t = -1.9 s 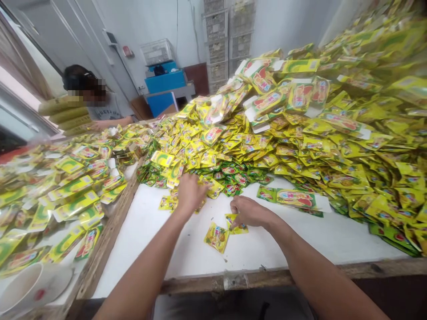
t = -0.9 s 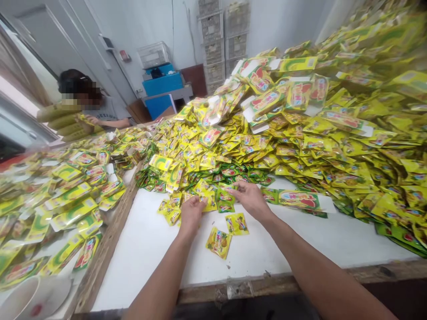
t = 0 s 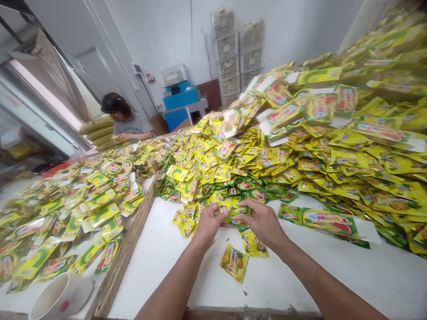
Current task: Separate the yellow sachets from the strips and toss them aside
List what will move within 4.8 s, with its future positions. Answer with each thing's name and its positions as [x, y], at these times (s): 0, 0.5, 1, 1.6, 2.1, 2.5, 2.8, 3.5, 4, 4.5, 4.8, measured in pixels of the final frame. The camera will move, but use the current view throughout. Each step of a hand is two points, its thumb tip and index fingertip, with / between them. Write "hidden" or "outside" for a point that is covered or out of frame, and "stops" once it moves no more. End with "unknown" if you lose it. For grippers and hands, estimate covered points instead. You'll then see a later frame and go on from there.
yellow-green carton: [189, 188] [189, 188] [190, 184] [229, 215] [231, 216] [230, 219] [228, 220] [229, 223] [233, 226] stops
bunch of yellow and green sachets: [232, 213] [235, 214] [244, 218] [249, 219] [249, 217] [247, 221] [247, 223] hidden hidden hidden hidden
left hand: [234, 209]/[227, 212] [238, 214]/[231, 214] [199, 191]/[184, 185] [220, 216]/[219, 212] [230, 228]/[220, 207] [230, 232]/[223, 214] [228, 232]/[222, 214] [227, 235]/[224, 214] [229, 237]/[225, 216] stops
right hand: [236, 212]/[240, 210] [234, 209]/[234, 210] [242, 215]/[246, 215] [238, 211]/[235, 195] [236, 219]/[233, 199] [238, 209]/[235, 200] [239, 210]/[234, 200] [239, 210]/[232, 200] [242, 210]/[240, 205] [243, 215]/[243, 213] [243, 217]/[238, 214]

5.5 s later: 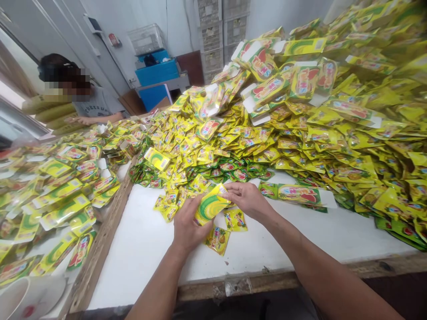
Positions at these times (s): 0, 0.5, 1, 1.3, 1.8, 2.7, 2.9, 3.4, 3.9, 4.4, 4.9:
yellow-green carton: [212, 204] [211, 201] [206, 200] [208, 202] [206, 202] [199, 205] [199, 205] [205, 212] [211, 215] [209, 217] [207, 216]
left hand: [211, 216]/[206, 195] [211, 211]/[203, 192] [209, 208]/[198, 191] [213, 210]/[203, 192] [213, 210]/[206, 193] [198, 199]/[195, 200] [198, 198]/[195, 199] [205, 204]/[205, 201] [211, 206]/[211, 207] [209, 206]/[209, 204] [206, 203]/[208, 199]
right hand: [220, 196]/[216, 192] [221, 191]/[213, 186] [215, 200]/[209, 182] [215, 196]/[210, 182] [217, 190]/[217, 199] [230, 181]/[234, 182] [219, 199]/[226, 195] [219, 193]/[218, 192] [219, 193]/[221, 185] [217, 199]/[218, 198] [217, 191]/[221, 186]

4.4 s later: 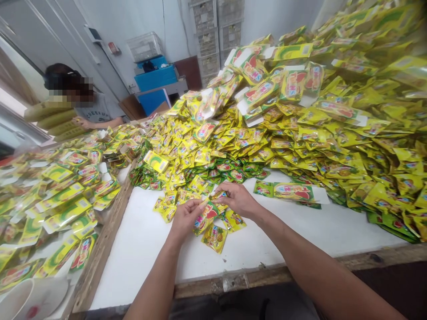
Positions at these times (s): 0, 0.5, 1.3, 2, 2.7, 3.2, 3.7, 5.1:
yellow-green carton: [206, 216] [205, 214] [202, 214] [204, 212] [207, 225] hidden hidden hidden
bunch of yellow and green sachets: [218, 203] [216, 195] [213, 195] [211, 195] hidden hidden hidden hidden
bunch of yellow and green sachets: hidden hidden hidden hidden hidden [213, 206] [216, 205] [217, 186]
left hand: [207, 205]/[207, 204] [203, 202]/[206, 199] [200, 204]/[203, 202] [207, 205]/[204, 196] [212, 212]/[210, 209] [97, 156]/[75, 151] [187, 217]/[176, 219] [164, 155]/[150, 162]
right hand: [214, 198]/[215, 197] [214, 190]/[218, 186] unknown

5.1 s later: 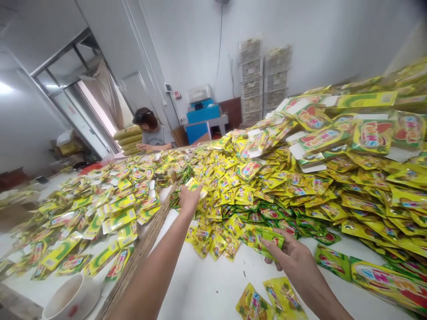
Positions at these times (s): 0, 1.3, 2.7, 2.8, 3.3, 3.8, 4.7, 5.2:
yellow-green carton: [195, 188] [240, 242] [242, 270] [243, 272] [245, 275] [245, 273] hidden hidden
yellow sachet: [285, 299] [285, 299] [285, 299] [285, 299] [285, 299] [285, 299] [285, 299] [268, 267]
bunch of yellow and green sachets: [262, 238] [275, 235] [267, 250] [263, 253] [261, 255] [254, 246] hidden hidden
left hand: [205, 185]/[191, 189] [239, 255]/[239, 251] [243, 260]/[244, 250] [245, 263]/[244, 248] [246, 265]/[245, 244] [245, 260]/[243, 245] [161, 186]/[149, 179] [240, 229]/[234, 225]
right hand: [261, 239]/[265, 231] [271, 232]/[274, 227] [262, 245]/[270, 246] [263, 249]/[268, 251] [261, 249]/[262, 248] [258, 255]/[255, 236] [279, 297]/[272, 269] [268, 259]/[270, 261]

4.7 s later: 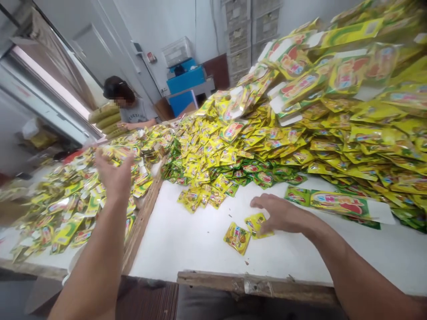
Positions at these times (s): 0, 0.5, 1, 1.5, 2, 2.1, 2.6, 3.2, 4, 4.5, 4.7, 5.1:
yellow-green carton: hidden hidden hidden hidden hidden hidden hidden hidden [244, 96] [227, 157] [211, 183] [203, 208]
yellow sachet: [259, 226] [248, 207] [247, 196] [260, 218] stops
bunch of yellow and green sachets: hidden [223, 187] [224, 198] [215, 197] [215, 198] [216, 200] [223, 199] [227, 200] [244, 191] [250, 188] [242, 196] [240, 191]
left hand: [145, 156]/[132, 152] [228, 185]/[222, 183] [227, 201]/[219, 194] [213, 191]/[207, 190] [216, 193]/[211, 192] [217, 194]/[212, 193] [222, 195]/[216, 195] [231, 201]/[221, 196] [259, 103]/[243, 97] [219, 164]/[222, 153] [200, 187]/[206, 176] [198, 204]/[192, 215]
right hand: [258, 226]/[253, 209] [250, 203]/[252, 204] [243, 195]/[245, 190] [234, 196]/[225, 187] [239, 198]/[233, 195] [243, 198]/[235, 192] [242, 188]/[243, 182] [231, 195]/[228, 192] [240, 187]/[238, 189] [247, 181]/[246, 183] [241, 189]/[243, 192] [240, 186]/[244, 190]

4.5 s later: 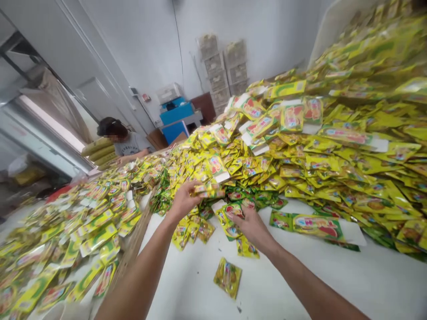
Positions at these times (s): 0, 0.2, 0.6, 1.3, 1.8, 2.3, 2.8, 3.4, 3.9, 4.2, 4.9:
yellow-green carton: [208, 189] [196, 215] [190, 245] [198, 244] [206, 255] [207, 255] [207, 254] hidden hidden hidden hidden
yellow-green carton: hidden hidden [202, 229] [202, 229] [202, 229] [202, 229] [202, 229] [202, 229] [206, 233] [210, 236] [204, 244]
yellow-green carton: [218, 168] [218, 168] [218, 168] [218, 168] [218, 168] [218, 168] [218, 168] [230, 211] [228, 224] [227, 230] [227, 230]
bunch of yellow and green sachets: [231, 220] [226, 228] [224, 223] [223, 221] [220, 231] [218, 231] [216, 237] hidden hidden hidden hidden
left hand: [201, 196]/[204, 186] [186, 221]/[191, 208] [184, 241]/[178, 255] [196, 242]/[194, 236] [206, 248]/[205, 244] [210, 247]/[208, 238] [209, 245]/[207, 235] unknown
right hand: [227, 213]/[228, 214] [224, 221]/[227, 224] [222, 218]/[228, 221] [218, 218]/[219, 215] [215, 237]/[218, 237] [217, 237]/[215, 234] [215, 234]/[217, 236] [231, 215]/[228, 205] [219, 226]/[217, 230] [249, 210]/[243, 205] [245, 201]/[247, 208]

